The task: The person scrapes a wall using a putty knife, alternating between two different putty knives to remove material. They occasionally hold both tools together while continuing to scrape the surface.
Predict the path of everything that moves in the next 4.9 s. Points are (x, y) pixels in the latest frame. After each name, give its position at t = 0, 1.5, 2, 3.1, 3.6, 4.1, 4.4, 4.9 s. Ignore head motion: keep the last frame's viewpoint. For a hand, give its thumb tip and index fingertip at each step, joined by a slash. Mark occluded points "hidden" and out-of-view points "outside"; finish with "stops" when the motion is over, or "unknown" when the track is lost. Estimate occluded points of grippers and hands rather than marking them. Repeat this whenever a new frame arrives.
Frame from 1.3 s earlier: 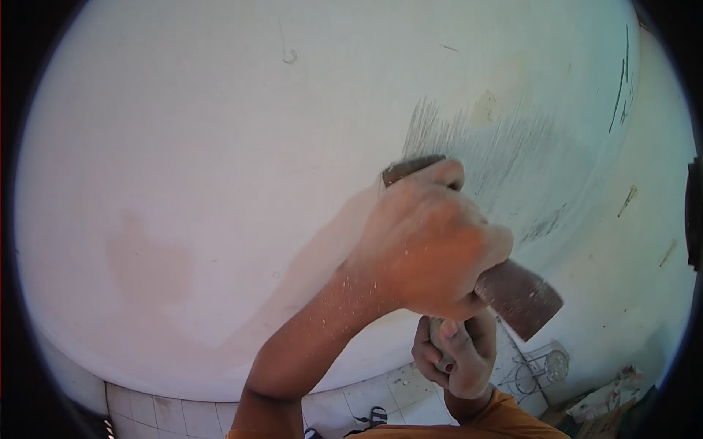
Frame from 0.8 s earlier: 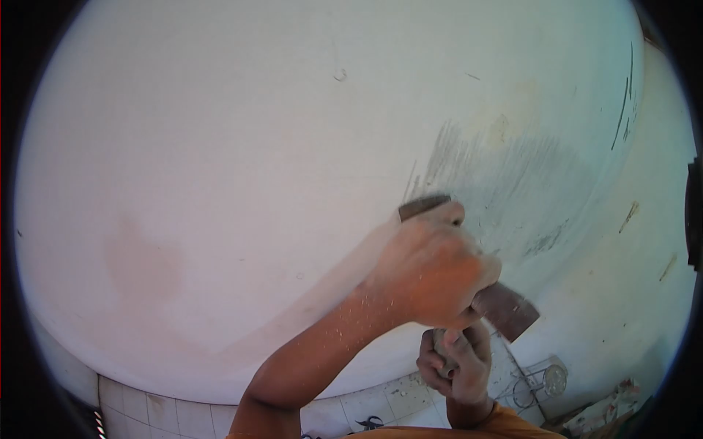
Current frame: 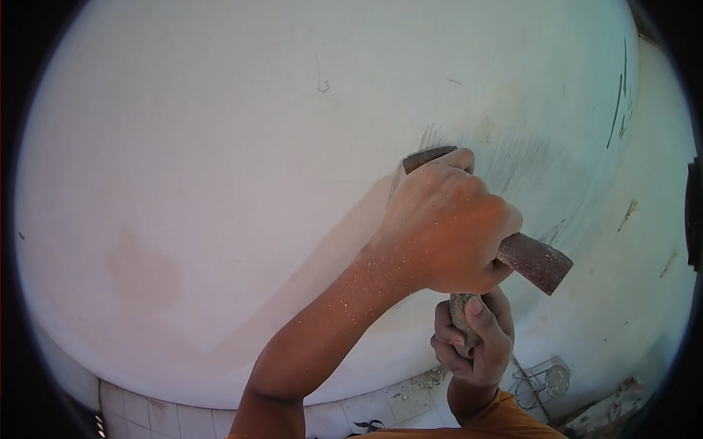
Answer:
metal putty knife with green handle: (451, 250) (459, 246) (444, 262) (458, 223) (448, 262) (446, 264) (449, 268) (373, 377)
folded reddish-brown sandpaper strip: (515, 251) (531, 234) (503, 269) (524, 217) (514, 265) (511, 271) (507, 270) (387, 377)
left hand: (473, 266)/(474, 249) (492, 247)/(485, 234) (480, 270)/(469, 256) (487, 227)/(483, 214) (482, 266)/(473, 253) (484, 266)/(470, 253) (469, 274)/(475, 254) (382, 382)/(385, 372)
right hand: (476, 301)/(446, 294) (490, 290)/(457, 272) (466, 306)/(441, 294) (489, 268)/(450, 251) (474, 305)/(450, 295) (476, 307)/(441, 293) (475, 308)/(447, 300) (378, 398)/(373, 396)

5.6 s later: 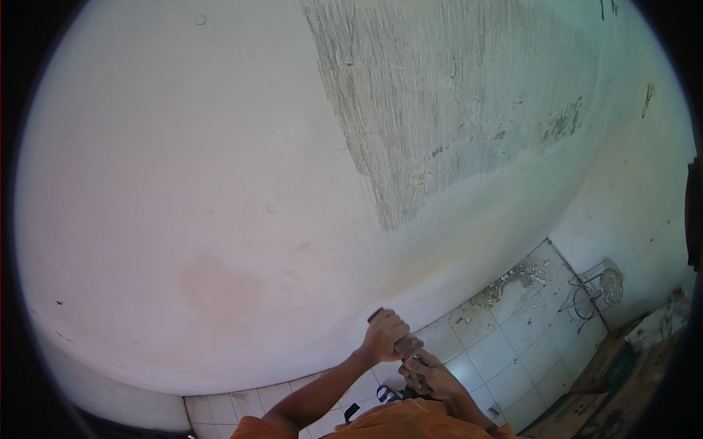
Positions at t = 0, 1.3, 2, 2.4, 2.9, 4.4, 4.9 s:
metal putty knife with green handle: (400, 345) (421, 263) (415, 250) (413, 259) (418, 256) (416, 247) (418, 225)
folded reddish-brown sandpaper strip: (404, 345) (452, 264) (448, 262) (447, 268) (451, 262) (451, 257) (465, 236)
left hand: (410, 343)/(402, 337) (441, 252)/(430, 248) (438, 247)/(424, 242) (439, 257)/(424, 253) (442, 249)/(426, 246) (440, 243)/(425, 237) (441, 222)/(426, 216)
right hand: (410, 360)/(404, 358) (425, 322)/(426, 318) (421, 288)/(435, 317) (425, 294)/(434, 322) (426, 311)/(428, 322) (429, 277)/(419, 307) (446, 261)/(426, 290)

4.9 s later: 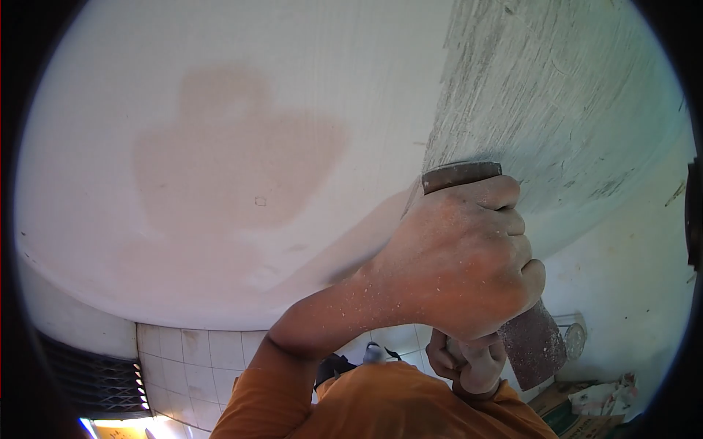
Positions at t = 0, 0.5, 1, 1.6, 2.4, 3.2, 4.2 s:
metal putty knife with green handle: (461, 274) (443, 293) (449, 281) (446, 294) (445, 295) (458, 281) (421, 322)
folded reddish-brown sandpaper strip: (523, 327) (493, 328) (510, 323) (495, 326) (492, 333) (513, 321) (444, 340)
left hand: (498, 291)/(487, 282) (483, 299)/(470, 296) (489, 296)/(472, 289) (483, 302)/(469, 297) (482, 306)/(468, 299) (494, 301)/(479, 289) (439, 327)/(434, 323)
right hand: (477, 330)/(433, 340) (452, 325)/(411, 336) (438, 336)/(431, 347) (445, 335)/(433, 358) (443, 333)/(423, 352) (460, 323)/(428, 328) (422, 352)/(418, 352)

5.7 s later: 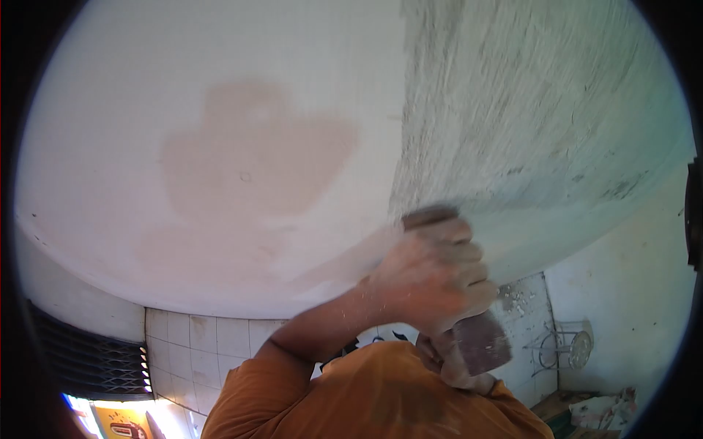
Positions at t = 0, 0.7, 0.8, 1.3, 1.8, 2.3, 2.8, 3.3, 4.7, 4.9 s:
metal putty knife with green handle: (437, 290) (423, 295) (427, 298) (434, 287) (376, 396) (376, 409) (400, 416) (415, 361) (421, 292) (411, 298)
folded reddish-brown sandpaper strip: (475, 327) (459, 326) (463, 329) (465, 308) (378, 385) (380, 397) (401, 404) (427, 360) (446, 328) (434, 332)
left hand: (467, 306)/(454, 299) (453, 308)/(444, 299) (448, 316)/(441, 305) (453, 298)/(454, 288) (377, 390)/(376, 387) (381, 402)/(376, 399) (404, 407)/(400, 406) (420, 359)/(424, 355) (429, 316)/(435, 299) (423, 322)/(427, 305)
right hand: (421, 337)/(423, 354) (414, 359)/(420, 359) (426, 351)/(428, 354) (438, 317)/(426, 323) (378, 394)/(371, 398) (378, 406)/(372, 412) (401, 413)/(396, 420) (420, 377)/(419, 380) (400, 343)/(405, 326) (397, 353)/(401, 336)

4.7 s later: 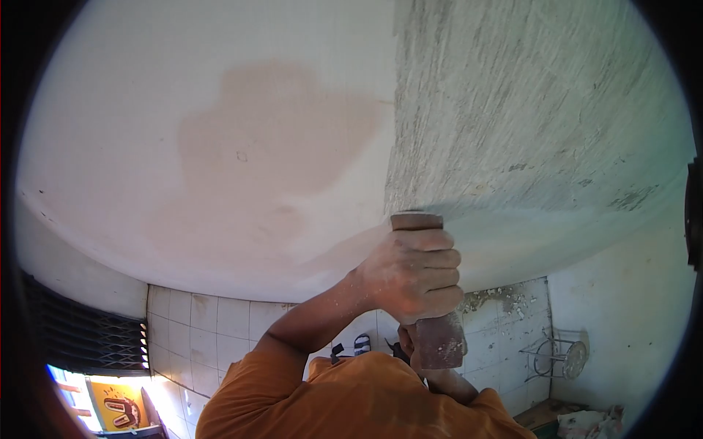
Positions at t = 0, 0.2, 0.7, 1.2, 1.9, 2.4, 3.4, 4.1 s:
metal putty knife with green handle: (417, 285) (407, 291) (415, 284) (410, 321) (461, 318) (429, 295) (404, 296) (409, 292)
folded reddish-brown sandpaper strip: (437, 324) (426, 327) (441, 321) (385, 327) (474, 366) (450, 326) (423, 337) (424, 335)
left hand: (421, 311)/(429, 294) (415, 316)/(421, 299) (430, 304)/(428, 291) (402, 325)/(400, 323) (484, 348)/(480, 346) (454, 310)/(460, 297) (439, 313)/(422, 307) (434, 321)/(436, 301)
right hand: (394, 335)/(400, 319) (390, 344)/(396, 328) (399, 318)/(400, 320) (423, 337)/(422, 308) (475, 341)/(462, 312) (440, 313)/(421, 309) (422, 325)/(400, 319) (413, 331)/(411, 325)

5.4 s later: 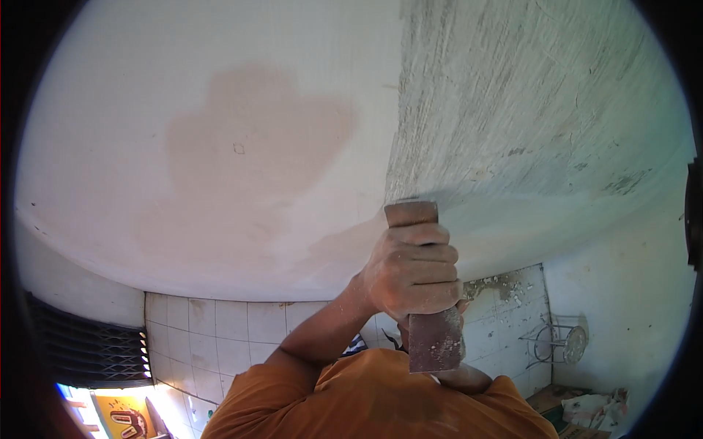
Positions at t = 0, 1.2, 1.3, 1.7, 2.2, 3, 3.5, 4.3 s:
metal putty knife with green handle: (416, 277) (399, 288) (417, 284) (381, 278) (380, 277) (376, 275) (373, 267) (374, 270)
folded reddish-brown sandpaper strip: (434, 324) (391, 376) (342, 375) (346, 277) (342, 272) (338, 275) (330, 271) (328, 267)
left hand: (461, 303)/(447, 286) (419, 344)/(404, 339) (369, 352)/(370, 343) (380, 271)/(373, 260) (375, 258)/(396, 248) (370, 257)/(392, 248) (368, 250)/(391, 244) (369, 249)/(393, 242)
right hand: (400, 328)/(405, 313) (401, 334)/(411, 309) (399, 319)/(425, 288) (384, 317)/(394, 277) (381, 315)/(393, 273) (378, 318)/(377, 305) stops

